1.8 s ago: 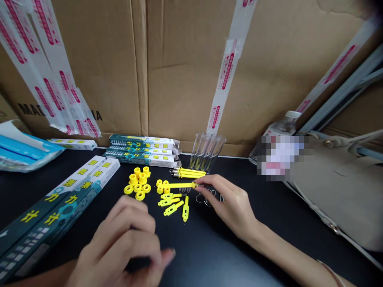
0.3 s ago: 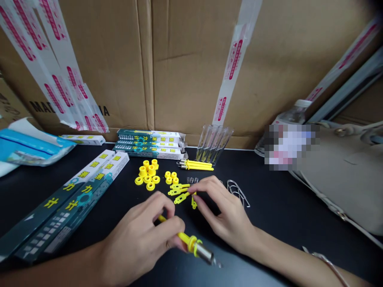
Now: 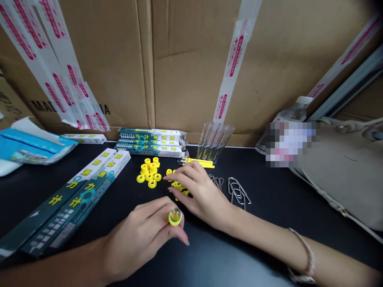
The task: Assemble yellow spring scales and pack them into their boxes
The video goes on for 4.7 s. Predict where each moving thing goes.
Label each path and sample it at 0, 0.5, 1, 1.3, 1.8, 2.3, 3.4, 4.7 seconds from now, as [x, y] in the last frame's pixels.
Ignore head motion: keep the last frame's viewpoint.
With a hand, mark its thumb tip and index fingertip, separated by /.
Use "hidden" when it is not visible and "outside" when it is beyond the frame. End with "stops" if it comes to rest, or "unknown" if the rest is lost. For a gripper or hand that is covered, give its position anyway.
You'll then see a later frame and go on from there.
yellow scale rod with metal spring: [175, 217] [164, 202] [158, 194] [158, 196] [160, 197] [159, 203] [160, 208] [181, 200]
yellow ring cap: [152, 183] [169, 194] [191, 207] [191, 198] [189, 207] [189, 210] [185, 209] [191, 201]
left hand: [186, 220]/[184, 241] [179, 209]/[178, 228] [179, 201]/[181, 203] [178, 204]/[180, 199] [181, 207]/[177, 203] [183, 213]/[182, 210] [188, 214]/[190, 200] [181, 199]/[180, 202]
right hand: [173, 188]/[165, 180] [162, 195]/[159, 187] [192, 213]/[188, 206] [191, 205]/[187, 196] [184, 217]/[183, 206] [184, 221]/[185, 210] [185, 218]/[183, 210] [190, 208]/[188, 197]

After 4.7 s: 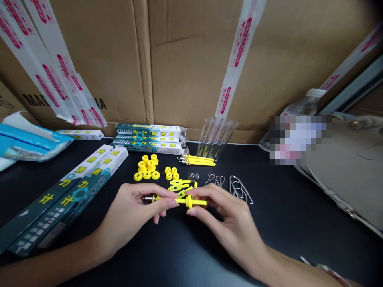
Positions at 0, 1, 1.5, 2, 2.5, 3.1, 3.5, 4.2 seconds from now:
yellow scale rod with metal spring: [178, 201] [177, 206] [179, 198] [176, 210] [175, 211] [174, 213] [176, 211] [180, 212]
yellow ring cap: [189, 202] [182, 206] [176, 199] [173, 210] [172, 211] [166, 215] hidden hidden
metal S-hook: [211, 179] [211, 179] [211, 179] [210, 181] [200, 205] [188, 206] [186, 206] [186, 215]
left hand: [179, 200]/[177, 202] [166, 202]/[189, 198] [165, 197]/[179, 195] [176, 214]/[187, 209] [178, 213]/[185, 214] [180, 213]/[185, 217] [180, 212]/[186, 214] [179, 212]/[187, 214]
right hand: [188, 209]/[186, 198] [197, 205]/[189, 184] [217, 187]/[209, 181] [213, 182]/[213, 185] [206, 204]/[213, 211] [192, 210]/[188, 203] [194, 207]/[187, 201] [195, 211]/[193, 189]

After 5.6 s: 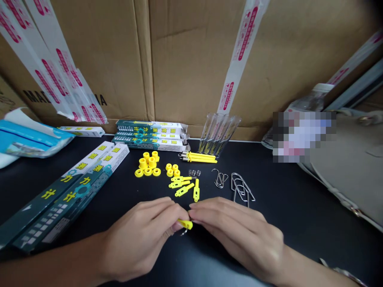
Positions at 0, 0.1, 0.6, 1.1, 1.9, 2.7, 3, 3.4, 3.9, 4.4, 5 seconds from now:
yellow scale rod with metal spring: [184, 224] [182, 225] [186, 235] [180, 227] [182, 226] [178, 222] [186, 228] [186, 239] [189, 239] [192, 241] [180, 213]
metal S-hook: [186, 228] [185, 230] [189, 237] [188, 225] [191, 222] [183, 233] [186, 238] [188, 244] [185, 240] [186, 242] [194, 223]
left hand: [180, 220]/[188, 235] [186, 231]/[188, 234] [198, 261]/[188, 238] [176, 227]/[176, 237] [186, 227]/[182, 225] [168, 230]/[187, 228] [176, 217]/[188, 232] [166, 222]/[180, 242] [156, 227]/[174, 249] [162, 228]/[179, 252] [186, 213]/[185, 214]
right hand: [205, 225]/[192, 218] [205, 225]/[191, 217] [208, 238]/[197, 221] [194, 226]/[192, 226] [200, 218]/[195, 223] [201, 223]/[191, 218] [200, 225]/[192, 221] [205, 234]/[199, 229] [203, 243]/[212, 259] [204, 239]/[210, 258] [201, 210]/[189, 213]

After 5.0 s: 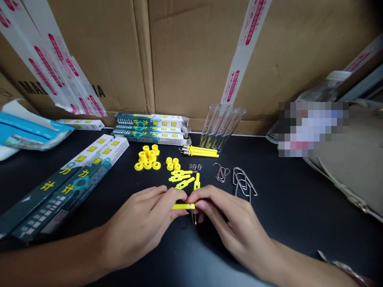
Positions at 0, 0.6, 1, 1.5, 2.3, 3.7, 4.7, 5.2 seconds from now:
yellow scale rod with metal spring: [179, 206] [174, 202] [174, 200] [176, 198] [179, 173] [166, 173] [170, 172] [170, 179]
yellow ring cap: hidden hidden hidden hidden [182, 174] [181, 195] hidden hidden
metal S-hook: [193, 217] [189, 206] [188, 206] [192, 198] hidden [187, 201] hidden hidden
left hand: [185, 206]/[184, 207] [180, 197]/[180, 201] [179, 195]/[180, 202] [179, 196]/[182, 195] [177, 217]/[178, 226] [176, 173]/[175, 178] [166, 177]/[170, 193] [163, 190]/[172, 203]
right hand: [201, 204]/[188, 207] [191, 214]/[183, 192] [188, 219]/[182, 190] [198, 203]/[188, 192] [204, 179]/[203, 190] [179, 204]/[179, 209] [196, 191]/[190, 189] [213, 170]/[204, 162]

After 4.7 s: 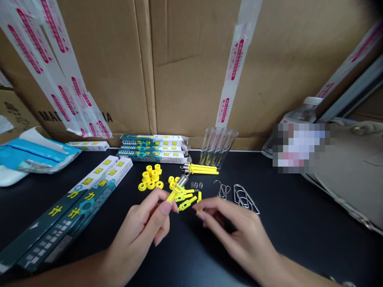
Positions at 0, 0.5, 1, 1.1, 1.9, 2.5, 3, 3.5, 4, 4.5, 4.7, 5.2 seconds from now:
yellow scale rod with metal spring: [174, 194] [174, 201] [171, 219] [172, 224] [172, 219] [171, 223] [178, 218] [184, 229] [174, 226] [172, 224] [175, 228] [174, 235]
metal S-hook: hidden hidden hidden hidden [146, 212] [145, 213] [144, 211] [143, 215] [131, 223] [137, 261] [140, 281] [150, 274]
flat yellow slotted hanger tab: [199, 198] [199, 198] [199, 198] [199, 204] [201, 211] [195, 215] [195, 218] [194, 221] [196, 216] [206, 217] [209, 215] [213, 210]
left hand: [171, 199]/[175, 215] [168, 212]/[177, 225] [181, 225]/[185, 212] [180, 225]/[185, 216] [182, 217]/[189, 211] [181, 220]/[189, 213] [177, 219]/[188, 215] [186, 229]/[188, 236] [186, 224]/[187, 219] [191, 219]/[192, 223] [199, 214]/[193, 219] [204, 220]/[196, 217]
right hand: [199, 212]/[194, 210] [214, 190]/[205, 181] [213, 199]/[201, 199] [213, 203]/[199, 204] [207, 216]/[203, 214] [198, 218]/[186, 216] [197, 223]/[187, 220] [196, 224]/[186, 223] [199, 220]/[189, 220] [196, 222]/[189, 227] [197, 218]/[195, 231] [199, 210]/[199, 224]

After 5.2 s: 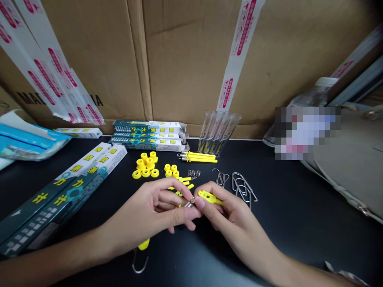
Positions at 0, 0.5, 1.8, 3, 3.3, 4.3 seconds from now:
yellow scale rod with metal spring: [168, 223] [159, 229] [168, 232] [177, 231] [179, 231] [169, 219]
yellow ring cap: [144, 243] [142, 252] [143, 256] hidden hidden hidden
metal S-hook: [139, 263] [147, 275] [139, 277] [117, 282] [121, 282] hidden
flat yellow slotted hanger tab: [210, 198] [207, 194] [208, 200] [206, 202] [206, 203] [201, 204]
left hand: [200, 208]/[192, 205] [199, 205]/[187, 200] [195, 203]/[187, 198] [189, 207]/[185, 246] [191, 208]/[189, 248] [183, 214]/[190, 230]
right hand: [194, 197]/[194, 212] [191, 192]/[192, 205] [188, 206]/[187, 212] [188, 209]/[193, 222] [190, 208]/[194, 224] [203, 207]/[183, 201]

